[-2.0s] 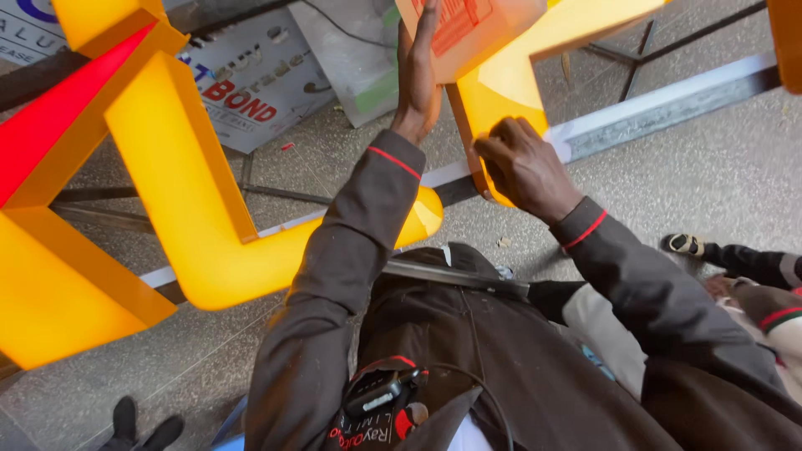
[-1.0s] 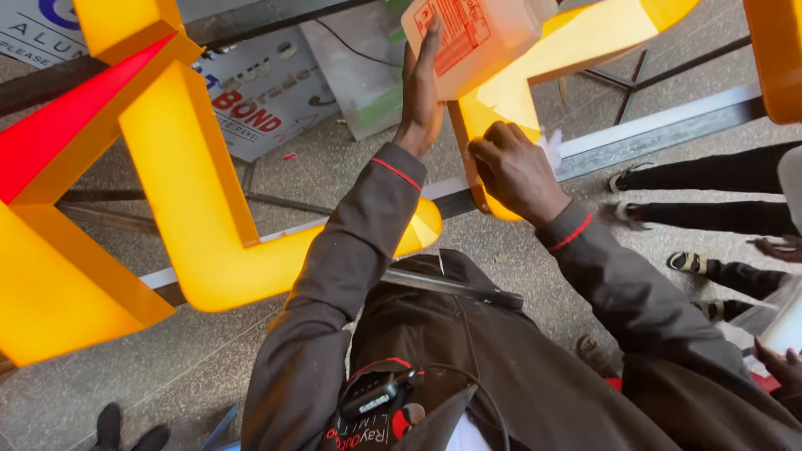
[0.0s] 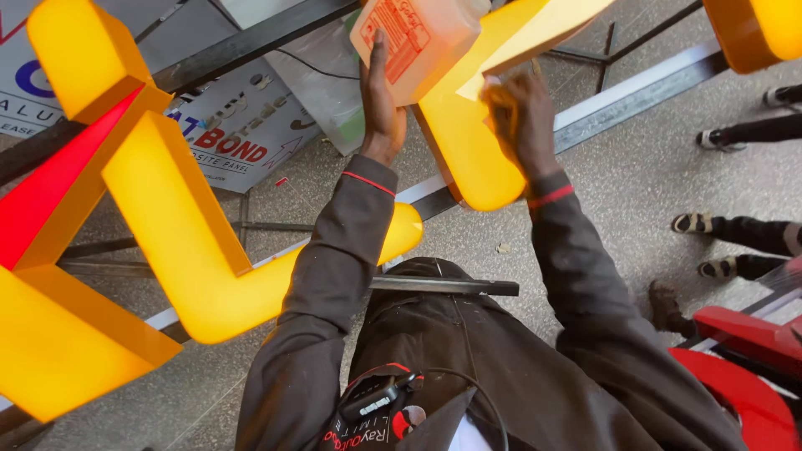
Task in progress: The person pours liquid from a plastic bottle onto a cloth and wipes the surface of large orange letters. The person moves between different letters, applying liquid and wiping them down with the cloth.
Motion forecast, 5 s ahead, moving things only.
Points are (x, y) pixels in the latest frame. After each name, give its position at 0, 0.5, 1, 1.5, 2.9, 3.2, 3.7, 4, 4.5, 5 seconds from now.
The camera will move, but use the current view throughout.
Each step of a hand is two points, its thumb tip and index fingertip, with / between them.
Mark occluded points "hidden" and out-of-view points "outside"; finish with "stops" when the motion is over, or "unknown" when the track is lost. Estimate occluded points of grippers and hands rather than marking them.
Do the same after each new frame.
translucent plastic bottle with red label: (416, 40) (417, 39) (414, 40) (414, 51) (414, 48) (340, 28) outside outside outside outside
small white cloth: (499, 85) (507, 217) (508, 108) (530, 207) (504, 134) (472, 260) (470, 177) (436, 111) (444, 125) outside
left hand: (376, 47)/(373, 27) (376, 47)/(380, 20) (377, 45)/(380, 16) (378, 50)/(387, 17) (380, 51)/(386, 14) (301, 49)/(308, 9) outside outside outside outside
right hand: (487, 95)/(487, 99) (494, 216)/(485, 207) (494, 108)/(490, 104) (505, 176)/(513, 172) (498, 119)/(506, 120) (434, 262)/(426, 259) (449, 131)/(447, 119) (381, 27)/(391, 44) (393, 100)/(381, 40) outside

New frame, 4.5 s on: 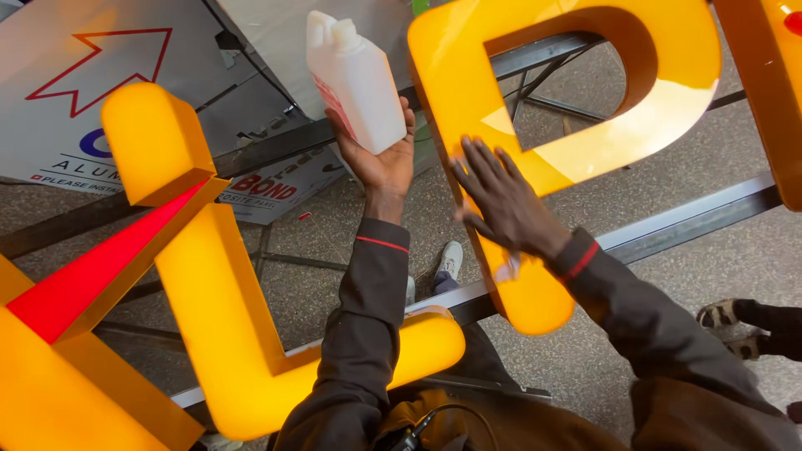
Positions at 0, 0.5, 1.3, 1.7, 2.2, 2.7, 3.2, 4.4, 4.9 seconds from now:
translucent plastic bottle with red label: (356, 88) (342, 83) (401, 79) (422, 81) (432, 76) (425, 26) (440, 23) (392, 43) (334, 103)
small white cloth: (504, 257) (487, 127) (551, 221) (629, 158) (731, 47) (514, 35) (665, 44) outside (399, 93)
left hand: (327, 117)/(370, 98) (314, 117)/(354, 95) (363, 100)/(404, 88) (391, 110)/(414, 86) (400, 109)/(407, 80) (419, 55)/(358, 78) (435, 47)/(364, 69) (378, 84)/(359, 70) (307, 133)/(311, 116)
right hand: (453, 222)/(449, 166) (411, 52)/outside (488, 255)/(489, 209) (561, 157)/(579, 106) outside (418, 98)/(400, 57) outside outside (404, 136)/(395, 114)

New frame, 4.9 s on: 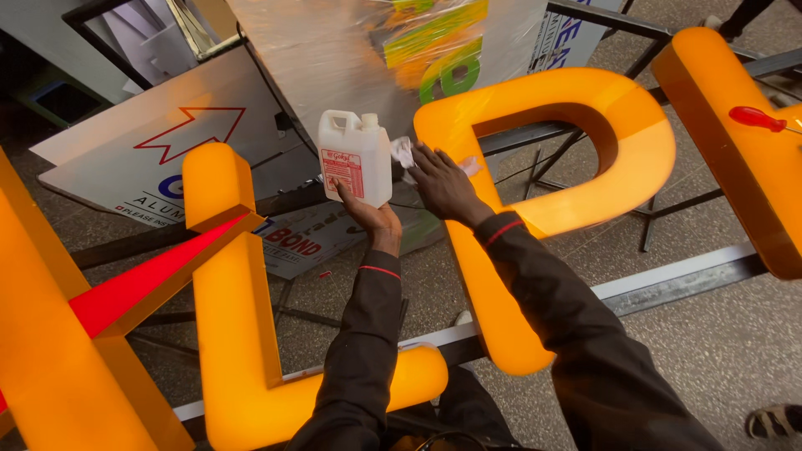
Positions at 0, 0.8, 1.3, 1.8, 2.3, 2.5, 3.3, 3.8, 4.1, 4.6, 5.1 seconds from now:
translucent plastic bottle with red label: (355, 159) (351, 146) (423, 174) (401, 216) (380, 208) (383, 231) (392, 199) (383, 206) (395, 210) (401, 208) (416, 207)
small white cloth: (405, 155) (409, 232) (456, 241) (441, 280) (405, 288) (421, 290) (405, 276) (442, 264) (453, 262) (451, 261) (461, 269)
left hand: (331, 177)/(337, 169) (317, 166)/(341, 150) (380, 168)/(418, 167) (359, 205)/(393, 192) (328, 204)/(366, 183) (334, 213)/(378, 197) (341, 205)/(378, 189) (342, 213)/(362, 185) (363, 220)/(353, 187) (378, 215)/(367, 168) (395, 212)/(379, 166)
right hand: (407, 188)/(401, 171) (406, 236)/(396, 209) (475, 211)/(472, 231) (443, 224)/(448, 237) (407, 252)/(412, 230) (422, 237)/(422, 221) (408, 253)/(416, 233) (473, 249)/(474, 229) (478, 245)/(476, 225) (490, 248)/(474, 225) (477, 248)/(480, 230)

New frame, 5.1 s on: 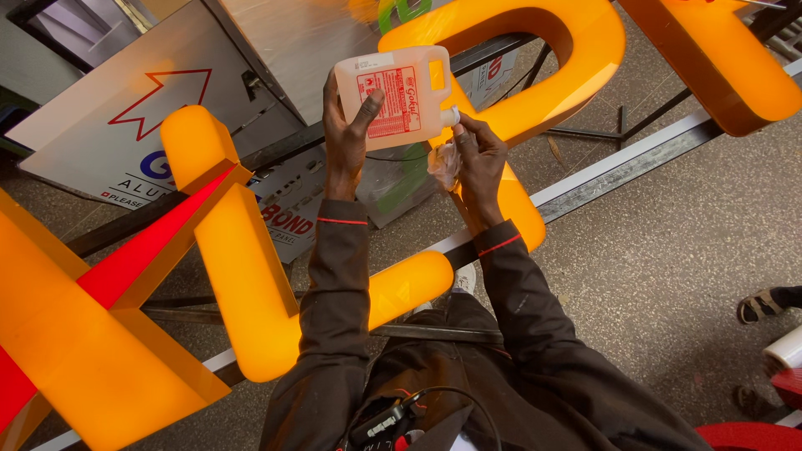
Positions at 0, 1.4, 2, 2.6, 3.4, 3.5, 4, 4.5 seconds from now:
translucent plastic bottle with red label: (393, 98) (365, 103) (334, 107) (355, 111) (366, 113) (366, 113) (368, 114) (373, 116)
small white cloth: (446, 160) (423, 160) (459, 140) (468, 137) (472, 151) (473, 145) stops
left hand: (374, 100)/(352, 67) (346, 104)/(320, 87) (297, 110)/(318, 100) (321, 115)/(336, 105) (330, 117)/(346, 107) (332, 117)/(345, 107) (334, 117)/(347, 108) (339, 117)/(352, 109)
right hand: (456, 134)/(457, 119) (426, 132)/(425, 113) (464, 72)/(454, 56) (465, 89)/(449, 79) (485, 122)/(465, 101) (468, 92)/(446, 76) (466, 88)/(445, 72) (471, 96)/(449, 78)

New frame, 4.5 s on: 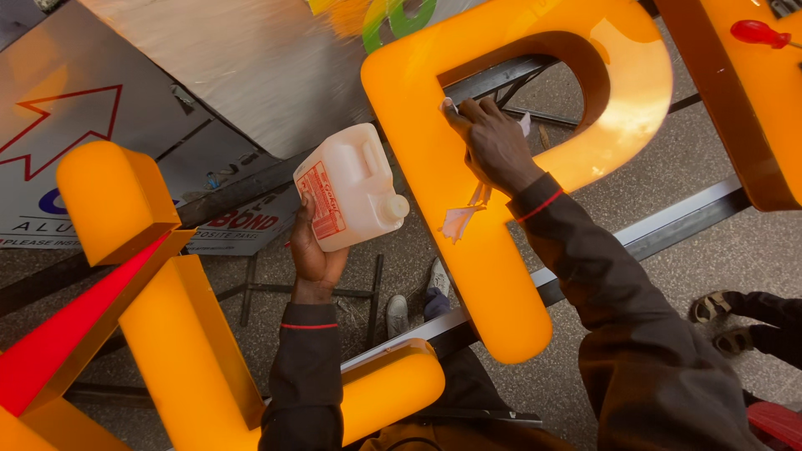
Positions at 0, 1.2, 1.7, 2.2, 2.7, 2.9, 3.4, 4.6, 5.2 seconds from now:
translucent plastic bottle with red label: (348, 188) (347, 186) (353, 183) (358, 184) (356, 185) (356, 189) (362, 188) (375, 191) (368, 189)
small white cloth: (471, 203) (475, 181) (475, 179) (473, 181) (468, 181) (471, 184) (474, 169) (506, 167) (501, 166)
left hand: (302, 196)/(320, 173) (302, 196)/(318, 173) (310, 192)/(324, 169) (316, 195)/(334, 172) (312, 191)/(332, 169) (315, 194)/(335, 172) (324, 194)/(340, 170) (331, 197)/(357, 176) (324, 195)/(348, 171)
right hand: (473, 147)/(447, 121) (488, 170)/(463, 144) (486, 166)/(468, 146) (464, 145)/(440, 114) (463, 136)/(442, 110) (471, 147)/(448, 126) (462, 128)/(436, 97) (501, 221)/(481, 183) (482, 213)/(470, 182)

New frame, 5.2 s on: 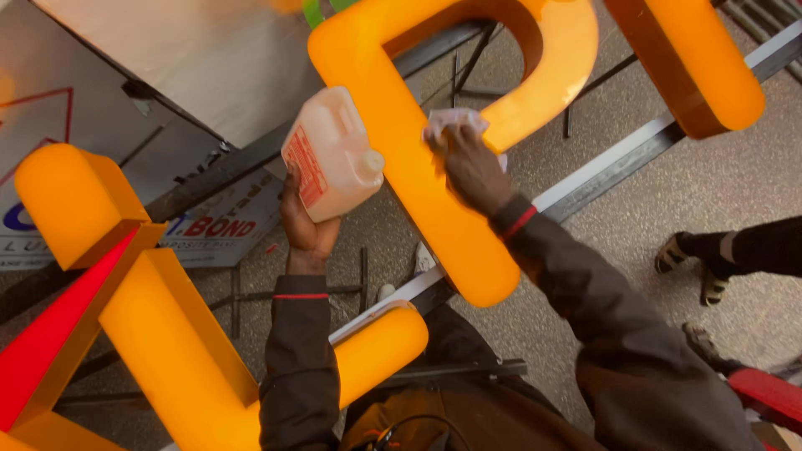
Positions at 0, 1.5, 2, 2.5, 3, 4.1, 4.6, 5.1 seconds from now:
small white cloth: (456, 125) (520, 135) (513, 137) (473, 148) (472, 150) (473, 146) (516, 137) (517, 144)
right hand: (446, 173)/(429, 145) (442, 140)/(445, 137) (441, 147)/(442, 146) (441, 134)/(436, 135) (447, 126)/(436, 135) (444, 124)/(438, 130) (445, 125)/(434, 131) (437, 132)/(435, 135)

